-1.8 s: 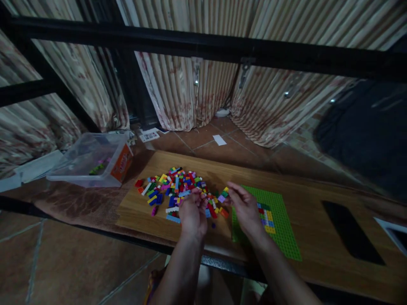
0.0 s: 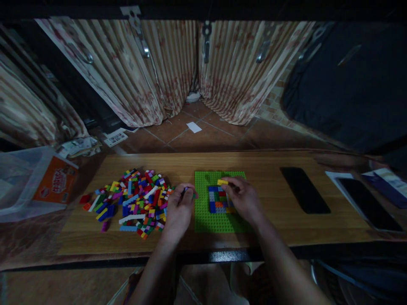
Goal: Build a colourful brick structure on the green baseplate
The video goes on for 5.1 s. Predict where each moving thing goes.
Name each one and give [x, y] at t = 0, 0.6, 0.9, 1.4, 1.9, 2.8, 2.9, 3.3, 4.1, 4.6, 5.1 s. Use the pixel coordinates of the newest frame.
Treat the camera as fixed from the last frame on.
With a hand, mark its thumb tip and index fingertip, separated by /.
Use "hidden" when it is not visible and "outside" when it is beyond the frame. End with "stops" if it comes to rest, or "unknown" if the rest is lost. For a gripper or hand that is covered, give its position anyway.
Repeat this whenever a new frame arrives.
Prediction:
yellow brick: [223, 182] [212, 192] stops
small lilac brick: [187, 189] hidden hidden hidden hidden [205, 196] [208, 195] [210, 197] [238, 181] [221, 187] [218, 188]
dark green brick: hidden hidden hidden hidden hidden hidden hidden [215, 195] [196, 189] stops
left hand: [194, 189]/[197, 193] [208, 199]/[212, 192] [208, 198]/[212, 192] [207, 200]/[211, 194] [208, 201]/[212, 197] [208, 201]/[202, 179] [212, 201]/[204, 177] [219, 200]/[214, 183] [207, 190]/[202, 185] [206, 190]/[202, 192] [206, 190]/[202, 191]
right hand: [223, 185]/[221, 181] [212, 196]/[214, 192] [213, 196]/[211, 185] [213, 195]/[210, 188] [212, 194]/[209, 189] [219, 192]/[212, 184] [218, 196]/[211, 189] [217, 199]/[213, 194] [242, 182]/[239, 176] [223, 188]/[216, 182] [221, 191]/[216, 184]

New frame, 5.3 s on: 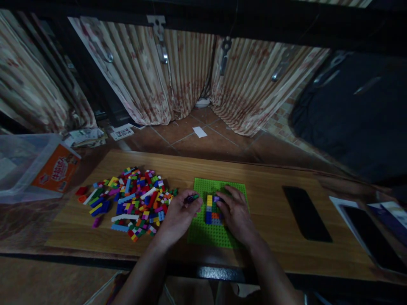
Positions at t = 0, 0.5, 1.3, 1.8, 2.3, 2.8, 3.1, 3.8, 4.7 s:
dark green brick: [193, 197] [194, 197] [202, 204] [210, 203] [222, 201] stops
left hand: [204, 200]/[201, 199] [204, 200]/[202, 200] [203, 196]/[204, 198] [208, 197]/[205, 203] [211, 198]/[213, 211] [210, 204]/[212, 196] [212, 207]/[217, 198] [211, 210]/[216, 198] [179, 187]/[180, 182]
right hand: [220, 202]/[215, 194] [216, 200]/[213, 196] [216, 199]/[212, 197] [212, 210]/[209, 199] [227, 206]/[223, 199] [226, 201]/[223, 196] [224, 201]/[222, 196] [224, 200]/[220, 196] [205, 210]/[199, 208]

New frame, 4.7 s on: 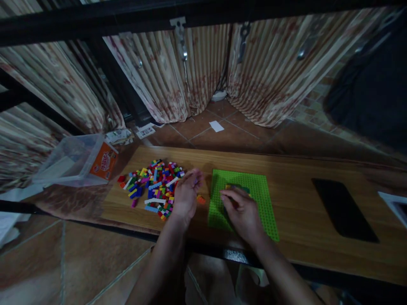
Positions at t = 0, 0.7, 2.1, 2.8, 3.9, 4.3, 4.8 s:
small blue brick: hidden hidden hidden hidden [260, 186] [250, 190] [249, 191]
left hand: [198, 174]/[199, 171] [193, 190]/[201, 182] [148, 187]/[144, 182] [141, 191]/[142, 186] [224, 188]/[225, 186] [230, 189]/[234, 181] [235, 203]/[249, 192]
right hand: [224, 196]/[218, 194] [207, 200]/[205, 194] [205, 199]/[204, 192] [208, 199]/[206, 194] [259, 191]/[256, 183] [249, 197]/[245, 186] [248, 194]/[244, 188]

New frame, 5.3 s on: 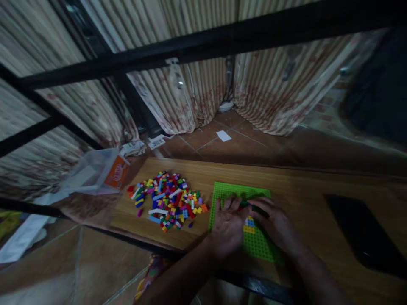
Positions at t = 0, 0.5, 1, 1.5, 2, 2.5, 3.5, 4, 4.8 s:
left hand: [242, 221]/[251, 209] [228, 214]/[232, 195] [227, 212]/[232, 203] [228, 207]/[232, 195] [225, 202]/[229, 197] [225, 202]/[229, 199] [224, 200]/[226, 196] [191, 185]/[195, 181] [134, 191]/[140, 184]
right hand: [250, 211]/[246, 204] [249, 214]/[251, 200] [248, 214]/[249, 203] [262, 203]/[259, 201] [254, 207]/[250, 202] [252, 205]/[249, 202] unknown

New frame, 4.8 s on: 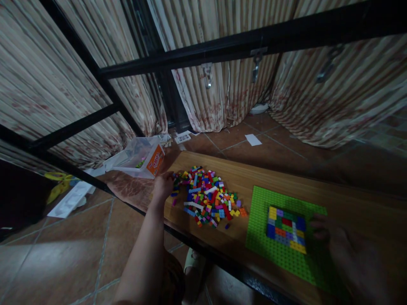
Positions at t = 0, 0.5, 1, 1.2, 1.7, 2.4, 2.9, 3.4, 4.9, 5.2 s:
dark green brick: hidden hidden hidden hidden [262, 208] [331, 216] [289, 219] [286, 218] [285, 223] [285, 223]
left hand: [170, 179]/[175, 174] [178, 187]/[183, 181] [182, 186]/[185, 185] [180, 181]/[182, 179] [262, 206]/[259, 198] [267, 207]/[268, 200] [270, 211]/[273, 205] [271, 215]/[277, 209] [245, 201]/[251, 198] [213, 199]/[216, 197]
right hand: [329, 225]/[312, 222] [313, 219]/[307, 218] [309, 219]/[306, 218] [311, 219]/[309, 218] [292, 220]/[287, 212] [329, 223]/[325, 215] [292, 223]/[287, 215] [289, 222]/[285, 214] [291, 230]/[290, 226] [293, 242]/[292, 240]

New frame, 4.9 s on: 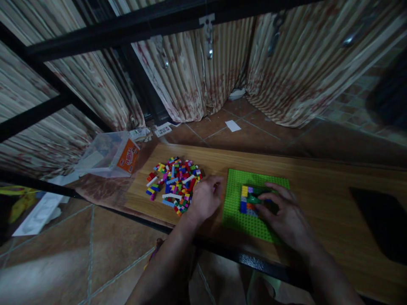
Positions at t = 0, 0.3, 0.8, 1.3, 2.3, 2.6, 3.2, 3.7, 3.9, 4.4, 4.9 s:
small purple brick: [215, 188] [215, 188] [215, 188] [215, 186] [258, 198] [264, 195] [261, 195] [262, 195] [261, 195] [261, 196] [264, 194]
left hand: [218, 185]/[223, 181] [188, 188]/[191, 186] [191, 181]/[195, 177] [215, 188]/[219, 187] [261, 196]/[255, 206] [247, 190]/[245, 199] [241, 189]/[242, 186] [251, 198]/[257, 194] [252, 199]/[257, 195] [256, 198]/[258, 199] [257, 197]/[258, 198]
right hand: [257, 204]/[258, 201] [259, 214]/[259, 212] [261, 220]/[259, 217] [263, 212]/[261, 209] [257, 205]/[255, 198] [264, 200]/[260, 195] [263, 199]/[261, 194] [267, 199]/[264, 192] [266, 199]/[262, 193] [264, 197]/[260, 195] [271, 193]/[266, 188]

